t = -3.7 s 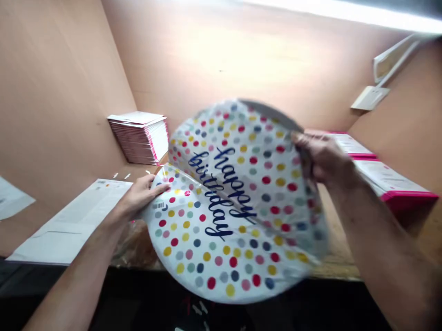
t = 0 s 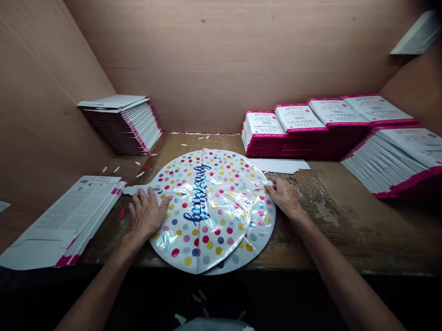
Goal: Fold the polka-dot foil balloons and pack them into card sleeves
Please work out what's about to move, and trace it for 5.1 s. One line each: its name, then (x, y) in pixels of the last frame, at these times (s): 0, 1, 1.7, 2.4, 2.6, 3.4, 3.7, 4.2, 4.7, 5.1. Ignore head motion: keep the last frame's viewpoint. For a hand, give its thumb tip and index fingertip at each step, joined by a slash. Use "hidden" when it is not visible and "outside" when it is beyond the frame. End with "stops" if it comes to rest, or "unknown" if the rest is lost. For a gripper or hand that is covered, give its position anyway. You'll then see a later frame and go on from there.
polka-dot foil balloon: (222, 210) (238, 203) (226, 218) (233, 174) (233, 174) (272, 156) (263, 142) (203, 233) (201, 226) (208, 198)
left hand: (163, 195)/(146, 186) (250, 175)/(241, 188) (207, 197)/(211, 196) (204, 179)/(196, 172) (207, 177)/(200, 163) (218, 183)/(206, 169) (226, 188)/(217, 182) (195, 223)/(185, 231) (198, 215)/(201, 202) (185, 204)/(184, 208)
right hand: (267, 185)/(270, 184) (207, 245)/(200, 224) (260, 214)/(246, 211) (265, 179)/(267, 186) (263, 180)/(266, 182) (292, 148)/(296, 160) (279, 169)/(276, 166) (234, 236)/(217, 216) (226, 237)/(214, 227) (225, 196)/(232, 206)

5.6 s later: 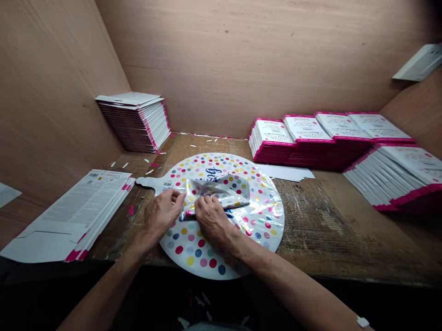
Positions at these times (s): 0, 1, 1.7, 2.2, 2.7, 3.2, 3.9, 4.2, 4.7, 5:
polka-dot foil balloon: (215, 198) (209, 194) (210, 225) (224, 235) (229, 230) (238, 225) (210, 248) (207, 246) (211, 242) (210, 232)
white card sleeve with pink trim: (66, 214) (66, 214) (66, 214) (66, 214) (78, 208) (86, 200) (183, 202) (181, 197) (183, 189) (183, 191)
left hand: (183, 193)/(183, 195) (196, 199)/(192, 194) (193, 203)/(178, 188) (207, 207)/(205, 202) (105, 216)/(103, 223) (128, 195)/(127, 205) (183, 229)/(187, 223) (179, 222)/(182, 223) (180, 212)/(183, 217) (184, 214)/(186, 221)
right hand: (201, 211)/(197, 207) (209, 190)/(212, 183) (206, 209)/(207, 212) (217, 214)/(219, 219) (226, 206)/(233, 212) (242, 199)/(237, 202) (205, 226)/(209, 231) (204, 224)/(203, 216) (208, 214)/(216, 188) (209, 205)/(214, 205)

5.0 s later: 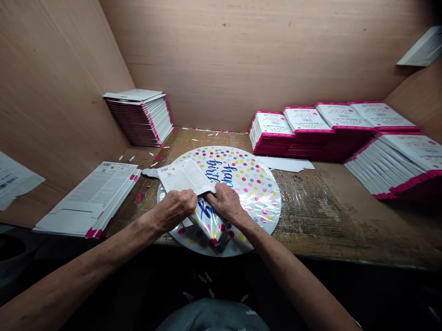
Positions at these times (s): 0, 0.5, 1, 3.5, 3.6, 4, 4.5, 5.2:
polka-dot foil balloon: (211, 218) (204, 206) (209, 228) hidden hidden hidden hidden hidden
white card sleeve with pink trim: (185, 180) (189, 173) (198, 188) (215, 189) (213, 189) (217, 197) (227, 217) (228, 217)
left hand: (186, 200)/(188, 207) (196, 193)/(189, 191) (168, 185)/(200, 177) (204, 182)/(211, 181) (202, 180)/(212, 181) (212, 179)/(201, 172) (233, 200)/(232, 187) (238, 200)/(238, 187)
right hand: (209, 194)/(214, 194) (208, 208)/(216, 184) (219, 237)/(202, 225) unknown

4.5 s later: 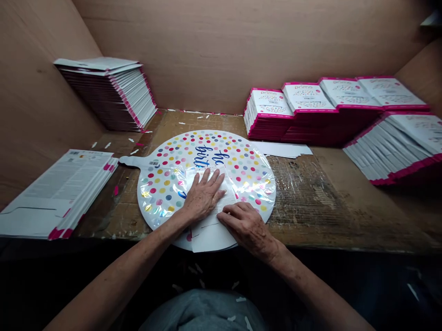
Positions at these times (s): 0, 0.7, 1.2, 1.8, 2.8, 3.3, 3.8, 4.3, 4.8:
white card sleeve with pink trim: (213, 211) (213, 208) (224, 208) (223, 202) (209, 179) (163, 132) (163, 121) stops
left hand: (222, 191)/(222, 175) (228, 190)/(228, 175) (236, 191)/(236, 176) (223, 256)/(223, 240) (201, 201)/(199, 200) (150, 134)/(152, 137) (171, 144)/(167, 135) (154, 172)/(154, 164) (166, 218)/(157, 193)
right hand: (223, 219)/(219, 219) (218, 221)/(219, 221) (247, 262)/(256, 260) (238, 242)/(233, 238) (205, 208)/(208, 209) (188, 246)/(180, 243) (194, 256)/(203, 258) (160, 188)/(166, 195) (132, 175)/(135, 176)

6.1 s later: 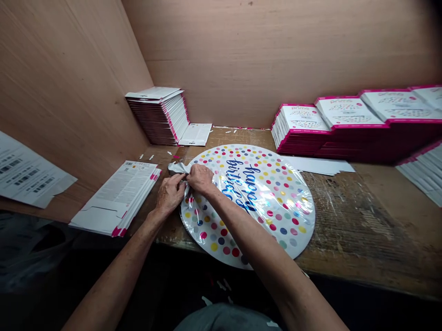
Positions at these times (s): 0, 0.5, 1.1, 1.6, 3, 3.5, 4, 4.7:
polka-dot foil balloon: (247, 198) (246, 198) (247, 197) (262, 202) (254, 165) (252, 166) (305, 110) (223, 232)
left hand: (184, 183)/(188, 177) (186, 185)/(186, 180) (240, 223)/(233, 210) (267, 213)/(259, 219) (227, 174)/(218, 164) (240, 176)/(232, 164) (245, 179)/(230, 164) (225, 199)/(216, 203)
right hand: (192, 175)/(191, 175) (197, 168)/(196, 176) (275, 179)/(274, 171) (281, 210)/(273, 190) (294, 167)/(295, 176) (274, 184)/(267, 170) (330, 101)/(323, 112) (262, 255)/(250, 219)

